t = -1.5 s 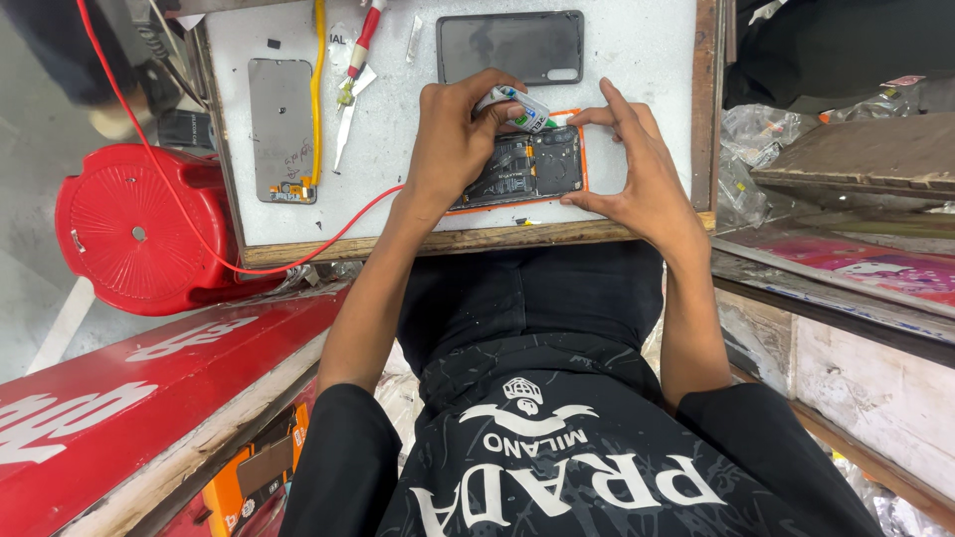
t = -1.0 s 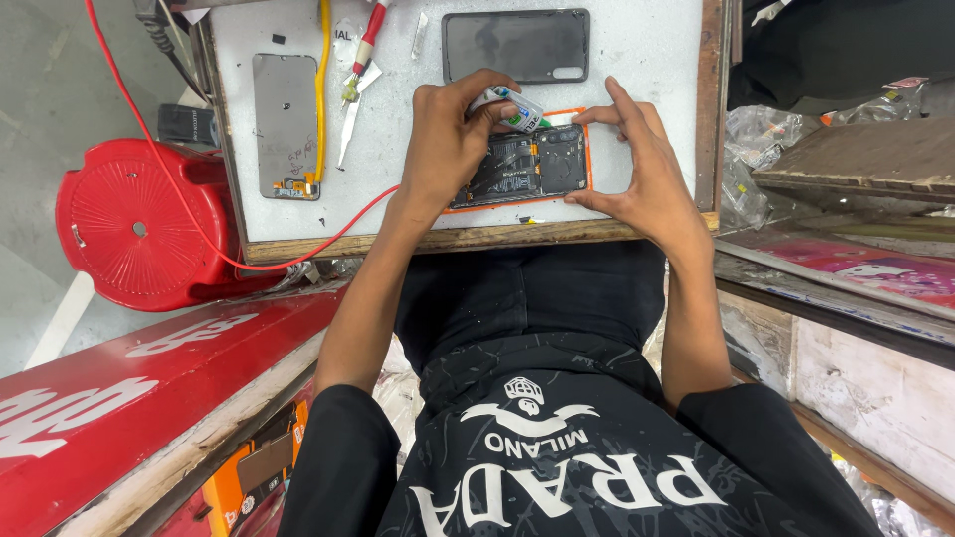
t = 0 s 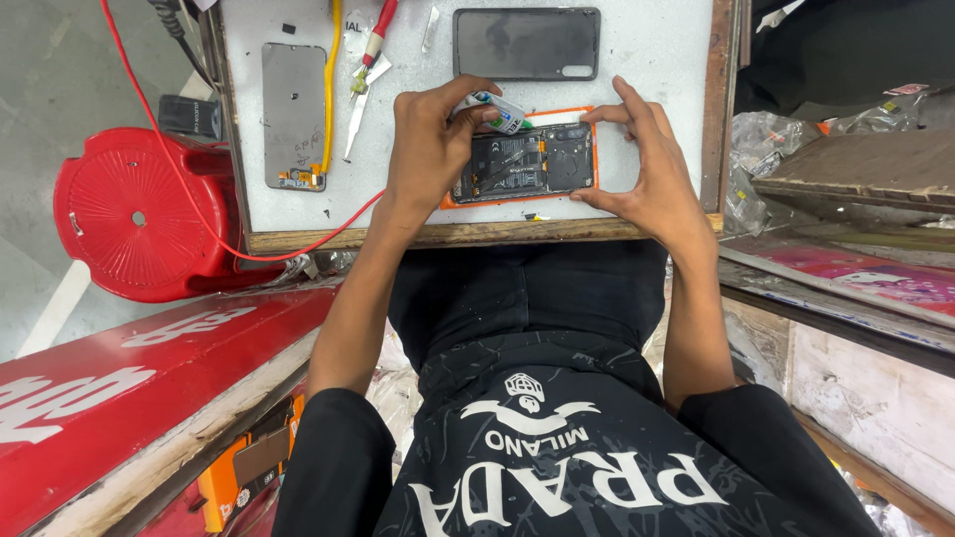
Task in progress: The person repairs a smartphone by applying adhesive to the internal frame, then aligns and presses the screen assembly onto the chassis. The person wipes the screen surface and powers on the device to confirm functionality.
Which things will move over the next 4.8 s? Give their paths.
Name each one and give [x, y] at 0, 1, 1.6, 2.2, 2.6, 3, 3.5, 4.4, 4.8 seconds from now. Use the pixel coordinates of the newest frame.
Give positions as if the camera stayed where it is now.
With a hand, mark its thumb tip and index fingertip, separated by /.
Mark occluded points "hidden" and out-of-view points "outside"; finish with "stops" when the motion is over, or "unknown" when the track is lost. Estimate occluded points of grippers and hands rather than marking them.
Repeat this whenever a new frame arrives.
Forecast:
white glue bottle with green nozzle: [500, 112] [468, 117] [445, 121] [427, 129] [418, 130] [414, 139] [416, 152] [423, 167] [427, 172]
left hand: [475, 110]/[497, 92] [452, 113]/[466, 97] [426, 119]/[440, 102] [409, 124]/[425, 104] [403, 124]/[413, 110] [384, 140]/[406, 118] [390, 155]/[406, 129] [394, 171]/[412, 143] [394, 182]/[412, 152]

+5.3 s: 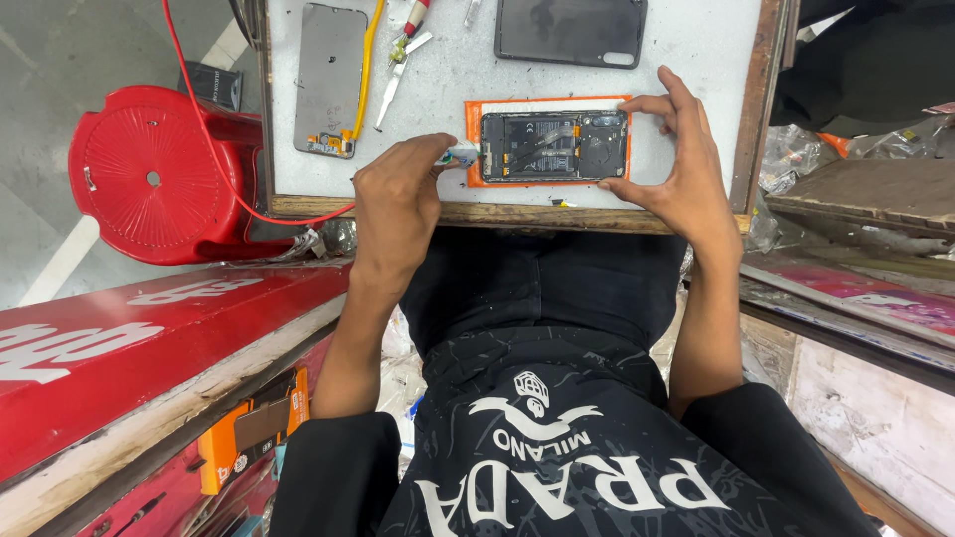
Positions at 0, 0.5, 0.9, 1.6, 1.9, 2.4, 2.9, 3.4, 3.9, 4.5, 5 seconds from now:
white glue bottle with green nozzle: [460, 155] [456, 171] [456, 182] [459, 191] [461, 193] [468, 192] [473, 192] [485, 189] [493, 187] [504, 186] [515, 183]
left hand: [424, 170]/[447, 135] [417, 191]/[439, 153] [421, 205]/[441, 166] [426, 214]/[444, 177] [427, 217]/[445, 180] [432, 215]/[453, 180] [440, 211]/[459, 179] [447, 208]/[469, 177] [453, 206]/[478, 174] [463, 202]/[489, 172] [473, 199]/[500, 168]

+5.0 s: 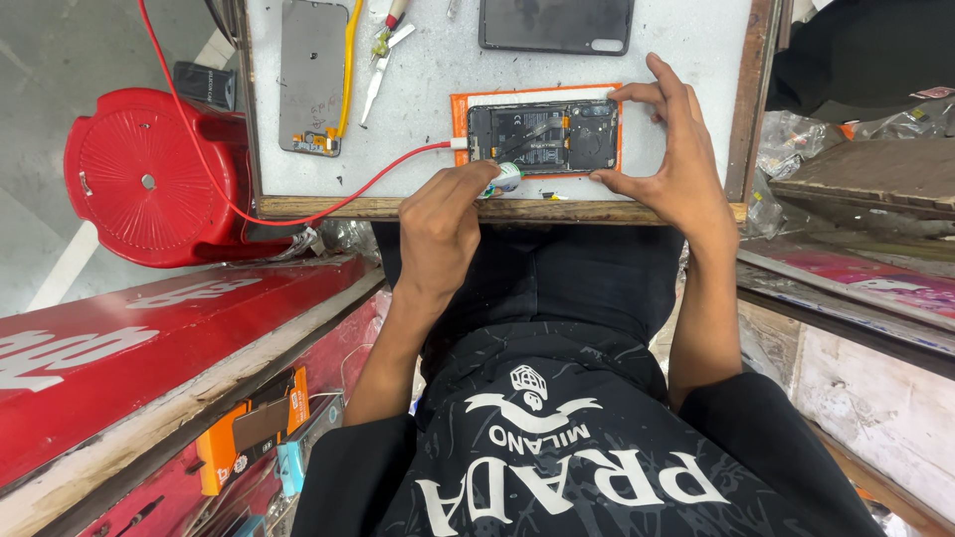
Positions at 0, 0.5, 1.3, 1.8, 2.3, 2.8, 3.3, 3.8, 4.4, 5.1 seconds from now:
white glue bottle with green nozzle: [504, 179] [516, 179] [531, 177] [536, 176] [548, 173] [557, 173] [568, 171] [582, 170] [598, 162] [599, 145]
left hand: [463, 197]/[489, 165] [475, 191]/[501, 164] [493, 188]/[517, 161] [497, 187]/[522, 162] [507, 183]/[537, 158] [523, 181]/[547, 158] [533, 180]/[558, 157] [546, 178]/[577, 153] [566, 171]/[592, 146] [565, 153]/[593, 127]

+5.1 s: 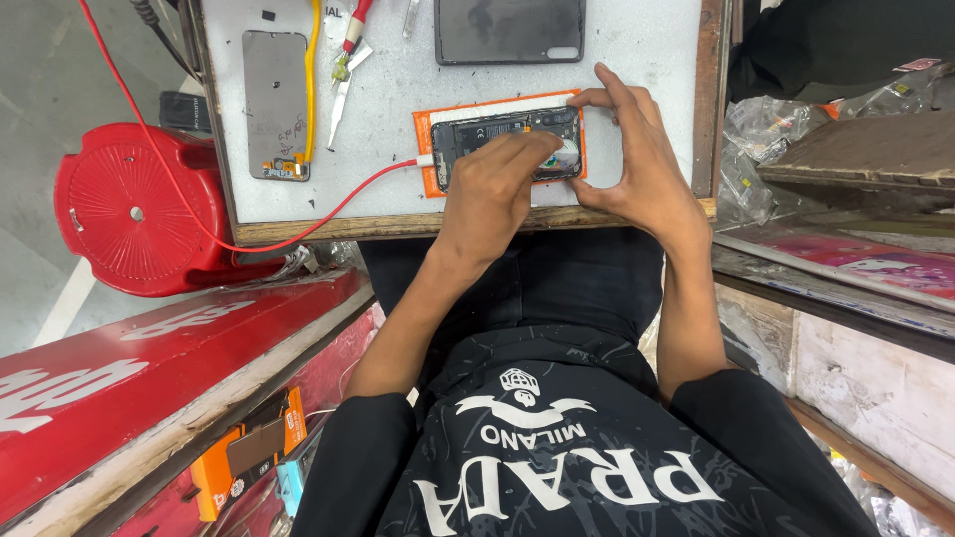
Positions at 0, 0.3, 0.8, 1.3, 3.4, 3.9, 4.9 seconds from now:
white glue bottle with green nozzle: [561, 154] [560, 143] [561, 126] [558, 116] [635, 54] [614, 60] [606, 67]
left hand: [529, 163]/[554, 137] [527, 154]/[554, 128] [526, 141]/[552, 110] [524, 134]/[550, 99] unknown
right hand: [570, 187]/[597, 62] [569, 191]/[595, 63] [569, 191]/[596, 64] [568, 190]/[598, 65] [593, 43]/[602, 40] [580, 64]/[592, 46] [573, 77]/[589, 55]

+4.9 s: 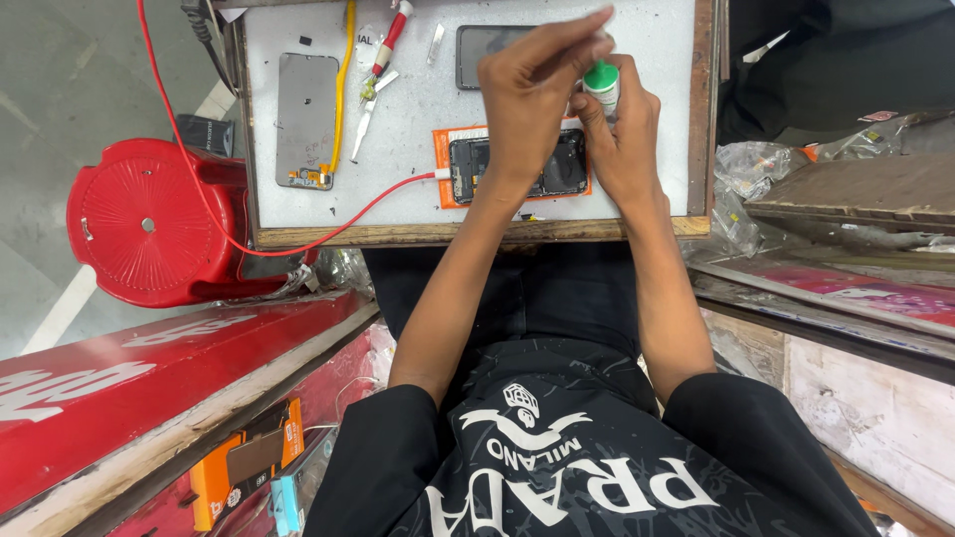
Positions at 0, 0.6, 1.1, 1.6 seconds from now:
white glue bottle with green nozzle: [601, 85] [619, 75] hidden hidden
black phone back cover: [486, 52] [486, 52] [519, 31] [411, 36]
left hand: [604, 48]/[605, 11] [594, 27]/[600, 8] [500, 59]/[485, 10] [397, 32]/[427, 3]
right hand: [572, 93]/[586, 75] [598, 73]/[601, 56] unknown

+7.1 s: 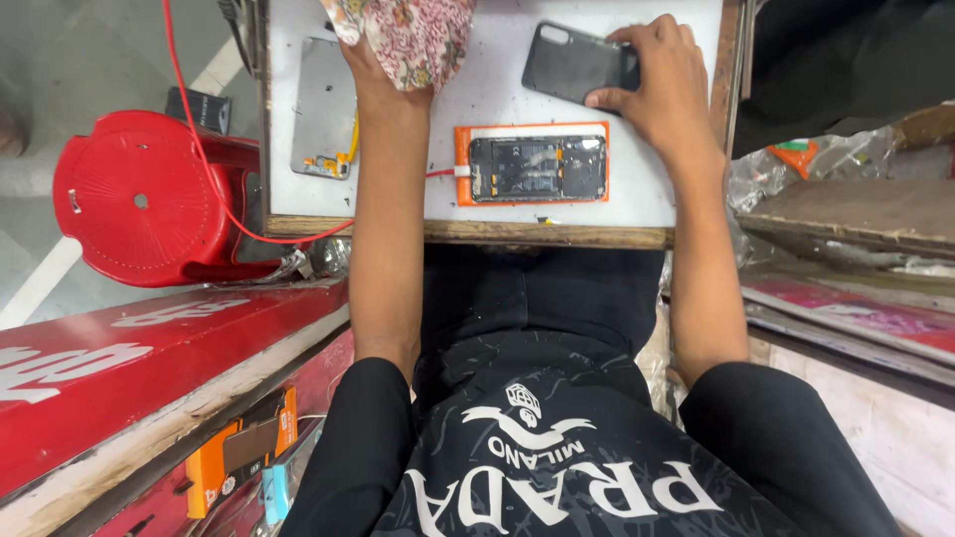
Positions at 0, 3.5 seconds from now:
right hand: [594, 102]/[620, 44] [556, 48]/outside

